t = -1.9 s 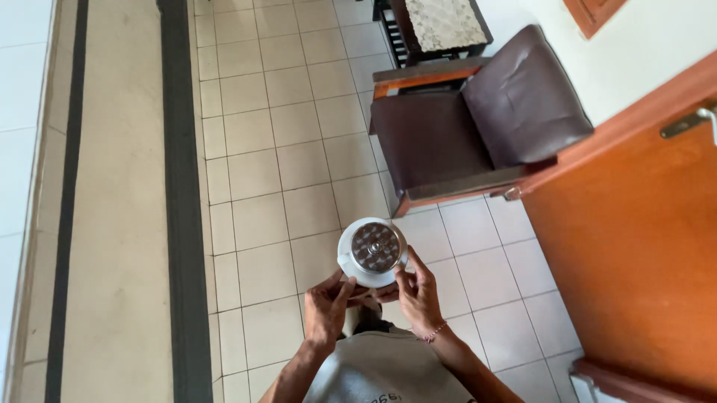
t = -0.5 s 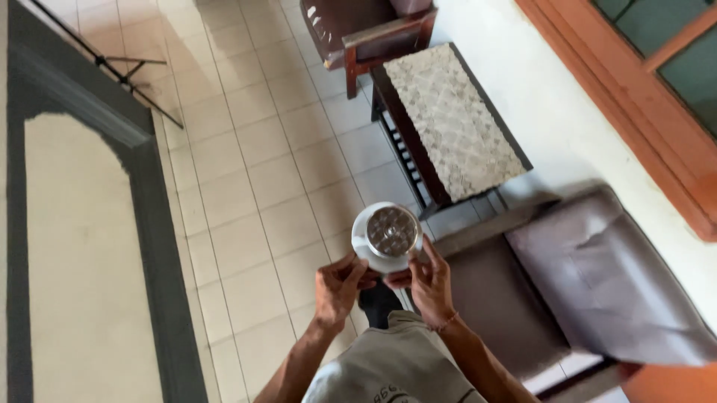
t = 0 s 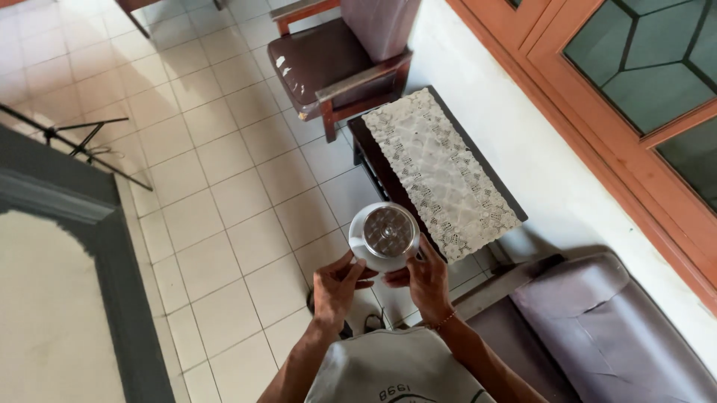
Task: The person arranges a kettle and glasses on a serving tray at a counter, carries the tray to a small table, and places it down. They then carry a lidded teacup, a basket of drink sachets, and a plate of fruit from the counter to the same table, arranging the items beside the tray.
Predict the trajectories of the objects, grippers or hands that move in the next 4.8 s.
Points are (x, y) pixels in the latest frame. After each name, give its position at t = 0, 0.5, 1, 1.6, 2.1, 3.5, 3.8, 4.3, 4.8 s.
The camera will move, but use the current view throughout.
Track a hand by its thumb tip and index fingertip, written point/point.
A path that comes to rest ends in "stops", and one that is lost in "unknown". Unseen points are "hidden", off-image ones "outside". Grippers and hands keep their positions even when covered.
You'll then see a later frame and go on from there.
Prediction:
white lidded teacup with saucer: (385, 235) (437, 239) (477, 271) (489, 271) (502, 288) (512, 285) (500, 292) stops
left hand: (362, 260)/(362, 247) (446, 241)/(442, 230) (522, 239)/(519, 233) (557, 228)/(553, 228) (571, 251)/(567, 249) (572, 254)/(571, 252) (557, 255)/(553, 250) (511, 275)/(506, 274) (553, 255)/(547, 260)
right hand: (408, 253)/(417, 229) (491, 248)/(497, 228) (559, 257)/(566, 249) (580, 248)/(589, 251) (586, 269)/(591, 274) (585, 272)/(591, 275) (585, 281)/(590, 285) (576, 331)/(570, 327) (545, 307)/(538, 303)

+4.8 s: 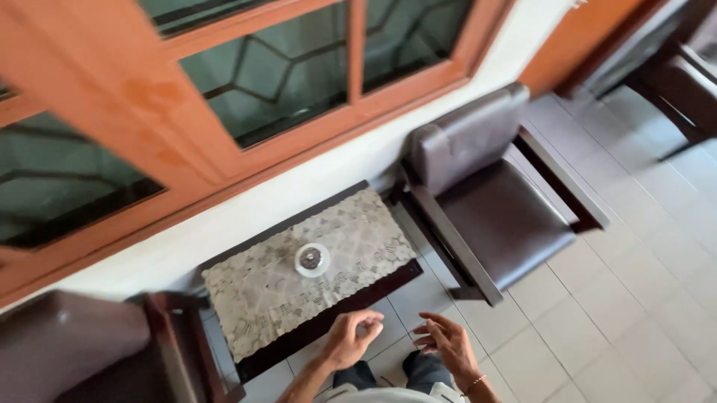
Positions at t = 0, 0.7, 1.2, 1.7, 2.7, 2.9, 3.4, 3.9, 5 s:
left hand: (380, 325)/(379, 320) outside outside outside outside (606, 375)/(607, 374) outside outside outside
right hand: (430, 320)/(420, 315) outside outside outside outside outside/(708, 402) outside outside outside

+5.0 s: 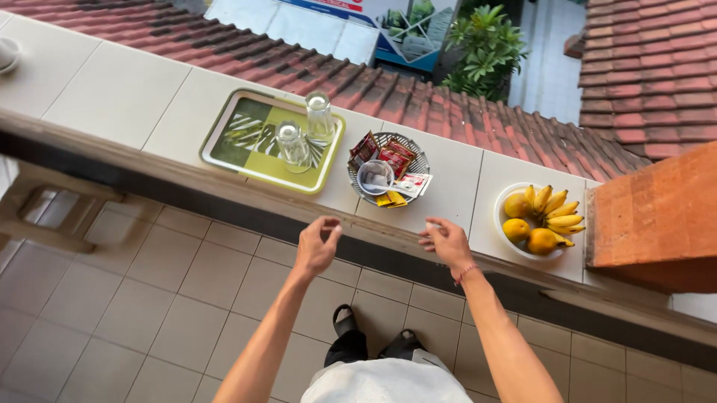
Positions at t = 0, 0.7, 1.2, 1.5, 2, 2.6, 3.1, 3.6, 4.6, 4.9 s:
round basket of drink sachets: (388, 169) (387, 182) (389, 189) (389, 196) (392, 198) (432, 230) (536, 316) outside outside outside
left hand: (340, 228)/(339, 222) (339, 174)/(345, 173) (348, 182)/(349, 182) (347, 191)/(349, 190) (347, 192)/(352, 193) (376, 218)/(381, 215) (474, 277)/(476, 273) outside/(620, 401) outside outside
right hand: (429, 227)/(424, 220) (431, 193)/(426, 195) (432, 197)/(424, 200) (431, 204)/(425, 205) (436, 207)/(430, 208) (486, 250)/(478, 247) (586, 360)/(572, 349) outside outside outside

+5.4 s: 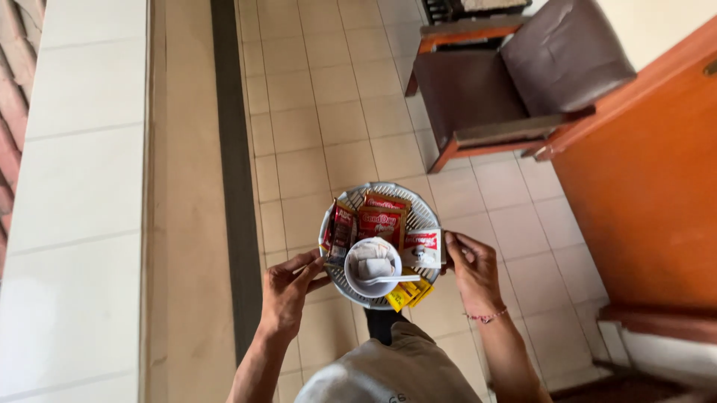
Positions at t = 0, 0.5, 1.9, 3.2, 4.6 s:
round basket of drink sachets: (381, 245) (397, 183) (422, 60) (572, 77) (592, 183)
left hand: (318, 257)/(326, 248) (335, 210)/(341, 202) (368, 97)/(373, 100) (520, 90)/(522, 94) (542, 185)/(540, 187)
right hand: (447, 236)/(436, 237) (456, 192)/(447, 191) (472, 103)/(465, 108) (556, 147)/(560, 144) (554, 224)/(555, 225)

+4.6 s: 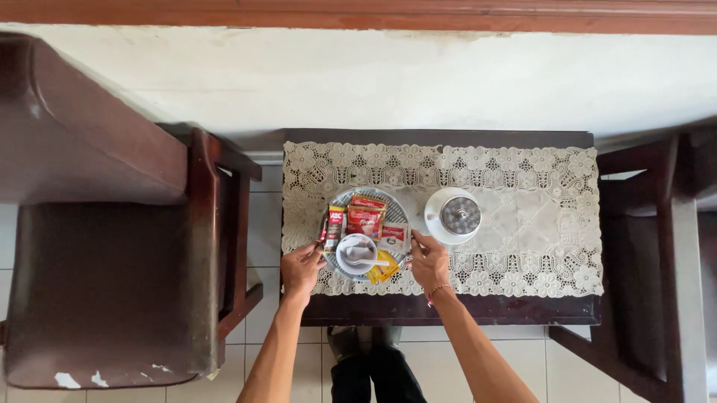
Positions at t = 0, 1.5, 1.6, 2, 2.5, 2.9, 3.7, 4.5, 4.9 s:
round basket of drink sachets: (365, 234) (315, 367) (315, 367) (315, 367) hidden hidden hidden hidden hidden
right hand: (410, 243)/(408, 233) outside outside outside outside outside outside outside outside

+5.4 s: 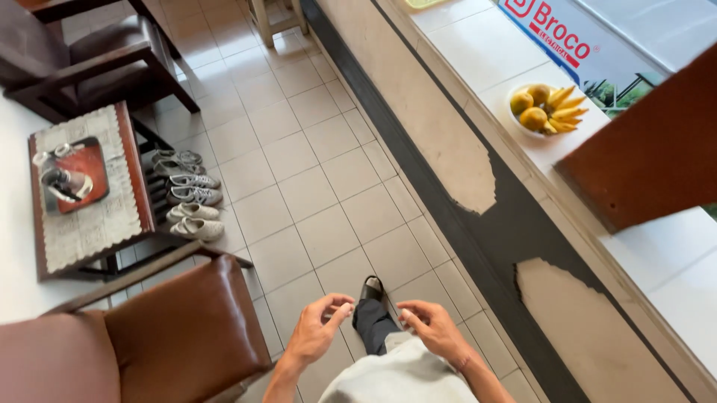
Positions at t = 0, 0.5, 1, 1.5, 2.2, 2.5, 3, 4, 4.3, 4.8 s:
white plate of bananas and oranges: (542, 111) (542, 111) (542, 111) (542, 111) (542, 111) (542, 111) (466, 105) (452, 96) (445, 89) (435, 86)
left hand: (350, 309)/(353, 306) (300, 175)/(306, 177) (319, 44)/(323, 51) outside (483, 46)/(488, 48) (482, 63)/(488, 62) (480, 65)/(477, 69) (456, 52)/(451, 57) (451, 40)/(446, 46) (452, 25)/(447, 34)
right hand: (405, 312)/(398, 308) (360, 105)/(356, 105) (376, 76)/(373, 79) (413, 86)/(414, 89) (460, 98)/(462, 104) (464, 100)/(462, 105) (464, 103)/(461, 108) (460, 98)/(458, 100) (451, 93)/(449, 96) (426, 91)/(428, 92)

